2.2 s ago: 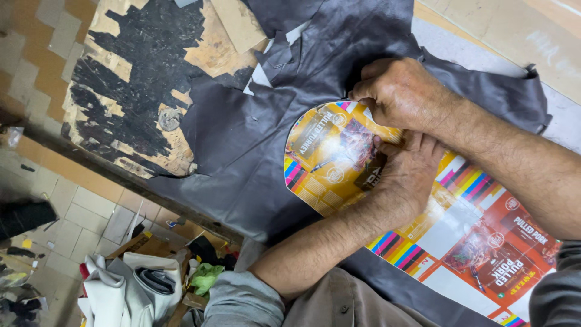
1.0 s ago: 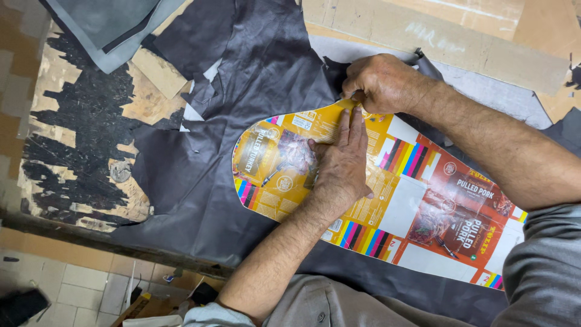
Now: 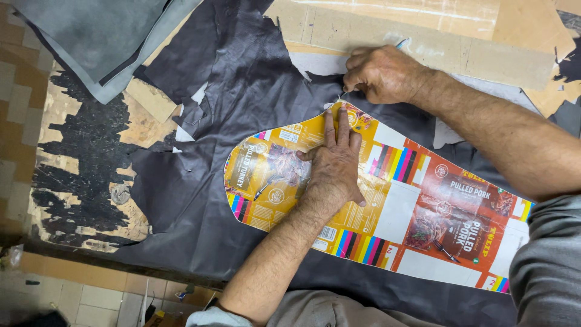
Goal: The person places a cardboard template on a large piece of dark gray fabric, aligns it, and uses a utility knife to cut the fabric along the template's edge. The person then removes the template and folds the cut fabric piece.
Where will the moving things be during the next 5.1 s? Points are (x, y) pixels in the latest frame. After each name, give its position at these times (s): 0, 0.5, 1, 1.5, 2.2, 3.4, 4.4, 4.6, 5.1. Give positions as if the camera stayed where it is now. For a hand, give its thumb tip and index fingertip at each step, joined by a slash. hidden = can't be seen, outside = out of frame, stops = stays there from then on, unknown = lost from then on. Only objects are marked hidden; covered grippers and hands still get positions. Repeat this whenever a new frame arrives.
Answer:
blue utility knife: (370, 69) (368, 104) (395, 80) (354, 107) hidden hidden (570, 245) (565, 244) (555, 260)
left hand: (358, 204)/(352, 128) (358, 206)/(347, 124) (358, 209)/(342, 116) (357, 209)/(345, 114) (359, 211)/(344, 116) (358, 211)/(343, 119) (513, 281)/(547, 242) (510, 289)/(548, 232) (508, 291)/(547, 229)
right hand: (363, 89)/(350, 89) (374, 106)/(363, 94) (388, 87)/(387, 80) (358, 109)/(357, 102) (378, 128)/(377, 125) (541, 214)/(540, 213) (564, 247)/(580, 236) (558, 240)/(573, 229) (553, 260)/(558, 248)

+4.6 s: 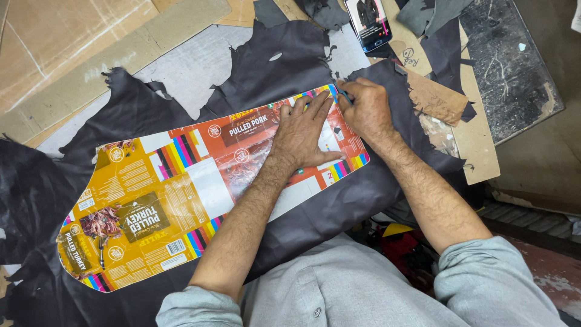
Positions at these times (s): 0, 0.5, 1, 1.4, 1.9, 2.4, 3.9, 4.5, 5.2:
blue utility knife: (346, 95) (351, 114) (370, 156) (376, 174) (382, 178) (381, 188) (127, 295) (129, 290) (131, 289)
left hand: (343, 163)/(327, 98) (344, 166)/(326, 96) (344, 168)/(327, 96) (342, 170)/(325, 100) (342, 167)/(326, 100) (373, 326)/(401, 304) (99, 278)/(78, 255) (117, 265)/(97, 232) (113, 240)/(122, 209)
right hand: (340, 97)/(338, 81) (349, 114)/(345, 103) (365, 154)/(363, 141) (372, 172)/(370, 160) (375, 177)/(373, 164) (372, 176)/(371, 160) (119, 298)/(103, 296) stops

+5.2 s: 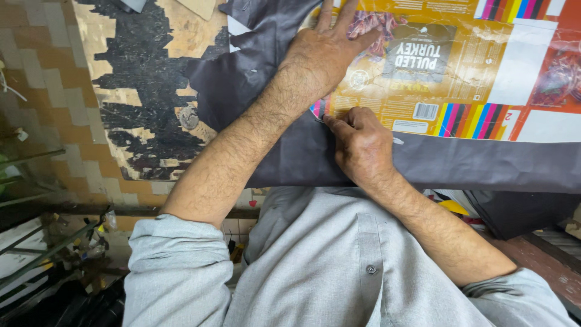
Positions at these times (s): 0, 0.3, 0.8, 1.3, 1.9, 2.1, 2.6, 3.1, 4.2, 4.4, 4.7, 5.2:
colorful printed cardboard template: (522, 62) (522, 62) (522, 62) (522, 62) (522, 62) (522, 62) (522, 62) (522, 62) (533, 59) (528, 55) outside outside
blue utility knife: (365, 131) (361, 137) (390, 145) (444, 157) (495, 159) (518, 158) outside outside outside stops
left hand: (327, 62)/(377, 28) (327, 62)/(382, 29) (323, 68)/(381, 30) (325, 91)/(380, 35) (303, 104)/(347, 40) (296, 102)/(341, 40) (287, 100)/(334, 39) (296, 99)/(344, 35) (334, 84)/outside (354, 40)/outside outside outside
right hand: (339, 131)/(326, 118) (341, 136)/(329, 120) (384, 148)/(372, 125) (466, 153)/(458, 136) (540, 162)/(531, 143) (576, 162)/(565, 143) outside outside outside outside outside outside

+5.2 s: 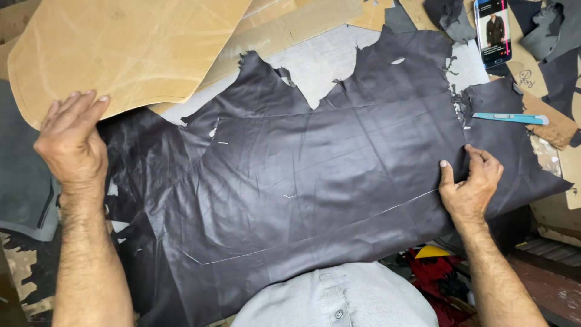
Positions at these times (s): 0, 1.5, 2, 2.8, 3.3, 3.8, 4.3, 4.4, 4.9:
colorful printed cardboard template: (132, 41) (143, 116) stops
large dark gray fabric sheet: (340, 247) (340, 247) (340, 247) (315, 271) (364, 242) (330, 249) (322, 252) (309, 255) (334, 245)
sleeve-shaped dark fabric piece with gray backing: (318, 173) (289, 183) (251, 195) (288, 184) (295, 213) (315, 220) (249, 194) (183, 148) (152, 127)
left hand: (87, 114)/(99, 102) (209, 256)/(177, 242) (202, 260)/(170, 247) (204, 186)/(207, 171) (227, 150)/(236, 136) (228, 151)/(235, 136) (235, 158)/(222, 135) (238, 157)/(221, 137) (226, 152)/(212, 136)
right hand: (444, 165)/(465, 151) (317, 217)/(328, 190) (269, 211)/(283, 170) (304, 195)/(305, 183) (312, 219)/(312, 214) (354, 242)/(350, 238) (275, 169)/(257, 161) (221, 132)/(208, 119) (398, 74)/(428, 48)

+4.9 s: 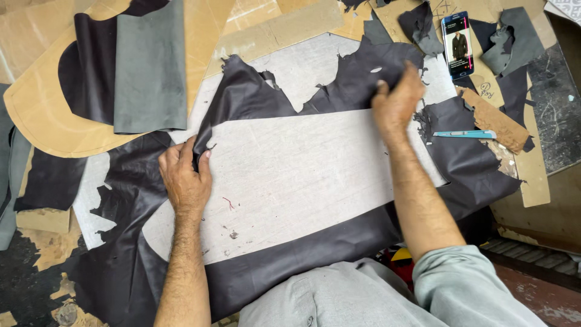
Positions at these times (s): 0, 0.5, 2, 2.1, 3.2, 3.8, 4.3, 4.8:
large dark gray fabric sheet: (318, 245) (321, 246) (311, 247) (312, 248) (287, 261) (290, 259) (354, 238) (354, 238)
left hand: (209, 154)/(194, 137) (177, 152)/(174, 148) (190, 208)/(156, 200) (190, 210)/(152, 201) (177, 221)/(153, 213) (175, 221)/(158, 214) (241, 228)/(235, 211) (248, 225)/(237, 211)
right hand: (376, 82)/(402, 59) (394, 75)/(421, 64) (361, 130)/(371, 130) (367, 138)/(376, 138) (240, 250)/(198, 206) (210, 195)/(197, 148) (252, 283)/(232, 241) (368, 150)/(372, 133)

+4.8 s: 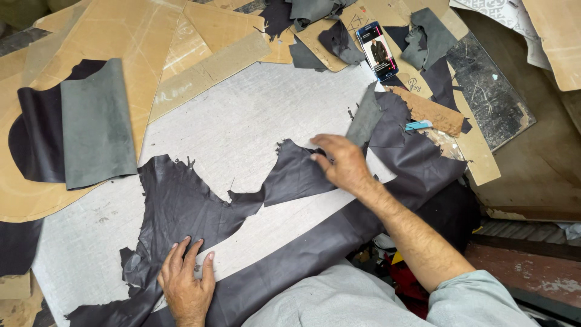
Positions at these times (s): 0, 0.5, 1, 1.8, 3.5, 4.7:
small cardboard pattern with gray fabric piece: (322, 45) (322, 45) (322, 45) (323, 43) hidden (238, 140)
right hand: (311, 160)/(311, 143) (347, 120)/(363, 95) (342, 149)/(334, 128) (338, 55)/(336, 38) unknown

